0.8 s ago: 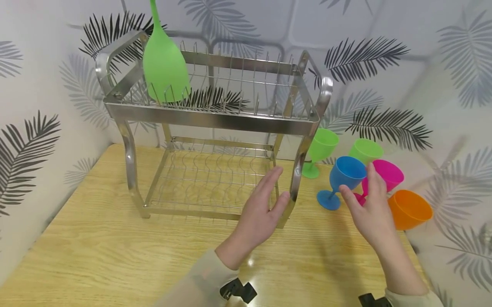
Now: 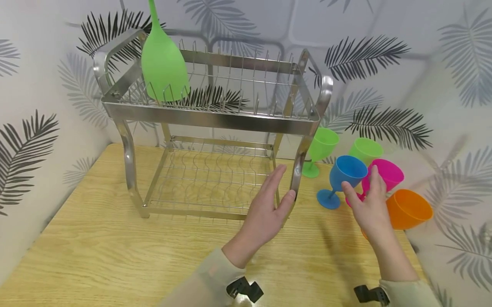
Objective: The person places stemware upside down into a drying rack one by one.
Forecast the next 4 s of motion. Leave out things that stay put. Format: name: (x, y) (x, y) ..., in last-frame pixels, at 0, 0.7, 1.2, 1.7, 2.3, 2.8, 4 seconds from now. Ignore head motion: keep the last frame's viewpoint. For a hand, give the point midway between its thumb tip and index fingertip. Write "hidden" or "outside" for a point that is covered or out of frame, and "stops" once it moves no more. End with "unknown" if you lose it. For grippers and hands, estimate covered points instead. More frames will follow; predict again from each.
left hand: (288, 175) (291, 178) (293, 179) stops
right hand: (352, 172) (352, 172) (350, 170) (347, 170) (343, 170) (341, 169) (344, 166)

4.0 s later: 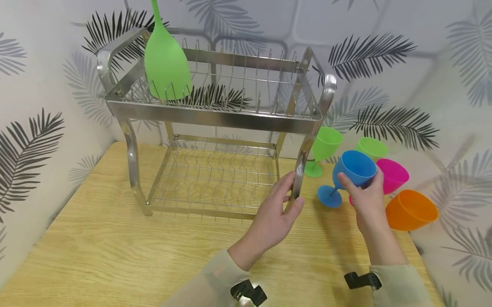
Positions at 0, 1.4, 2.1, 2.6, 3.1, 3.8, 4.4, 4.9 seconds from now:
blue plastic goblet: (348, 173) (359, 172) (364, 172) (360, 172) (353, 175) (338, 175) (328, 173) (323, 173)
left hand: (298, 181) (296, 182) (291, 181) (288, 181) (286, 182) (276, 180) (272, 180) (273, 182)
right hand: (348, 166) (363, 165) (370, 165) (370, 164) (365, 163) (354, 160) (345, 160) (340, 160)

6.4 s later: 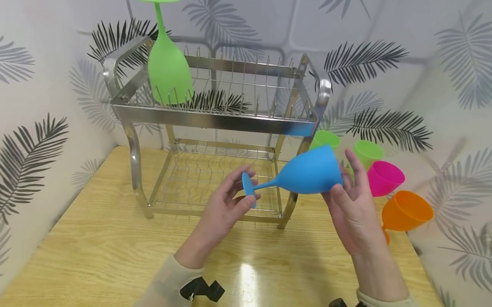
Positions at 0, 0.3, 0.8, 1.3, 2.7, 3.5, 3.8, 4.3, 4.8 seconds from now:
blue plastic goblet: (300, 175) (296, 179) (288, 183) (281, 192) (261, 204) (260, 204) (261, 203) (262, 199) (264, 193)
left hand: (255, 179) (252, 181) (246, 180) (243, 183) (237, 187) (237, 186) (236, 184) (225, 178) (208, 171)
right hand: (334, 161) (332, 163) (320, 170) (294, 179) (258, 200) (259, 202) (259, 200) (260, 195) (262, 189)

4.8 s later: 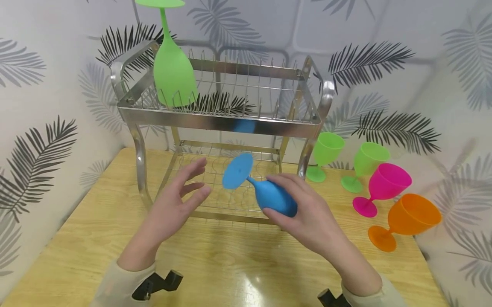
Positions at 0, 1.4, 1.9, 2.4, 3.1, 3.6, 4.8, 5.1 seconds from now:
blue plastic goblet: (268, 194) (264, 165) (260, 146) (257, 111) (246, 61) (243, 36) (232, 44) (229, 49)
left hand: (212, 172) (171, 159) (158, 159) (151, 158) (149, 159) (152, 159) stops
right hand: (265, 191) (262, 162) (260, 143) (258, 111) (245, 62) (246, 31) (233, 42) (230, 48)

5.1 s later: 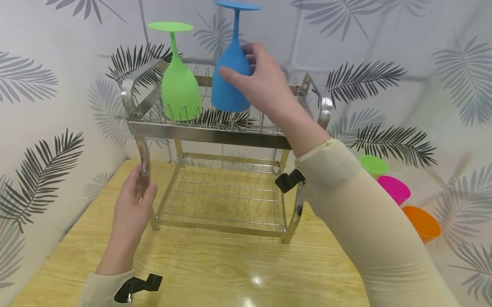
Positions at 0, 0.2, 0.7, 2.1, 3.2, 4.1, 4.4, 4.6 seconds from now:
blue plastic goblet: (233, 67) (232, 70) (234, 75) (234, 83) stops
right hand: (234, 66) (232, 70) (234, 74) (233, 81) (233, 80) (232, 79) (234, 74) (236, 73)

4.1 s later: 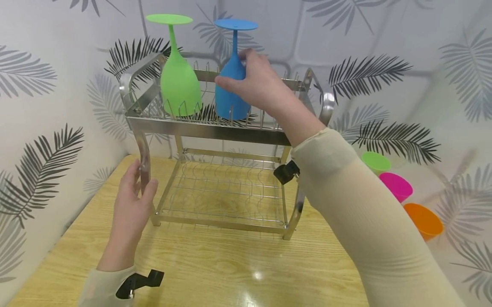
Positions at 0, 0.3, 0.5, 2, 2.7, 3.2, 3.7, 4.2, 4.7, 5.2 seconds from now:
left hand: (155, 167) (155, 166) (156, 165) (191, 165) (211, 166) (222, 167) (234, 169) (251, 171) unknown
right hand: (232, 73) (233, 69) (236, 68) (282, 107) (317, 133) (334, 151) (353, 160) (370, 172) (396, 183) (408, 191)

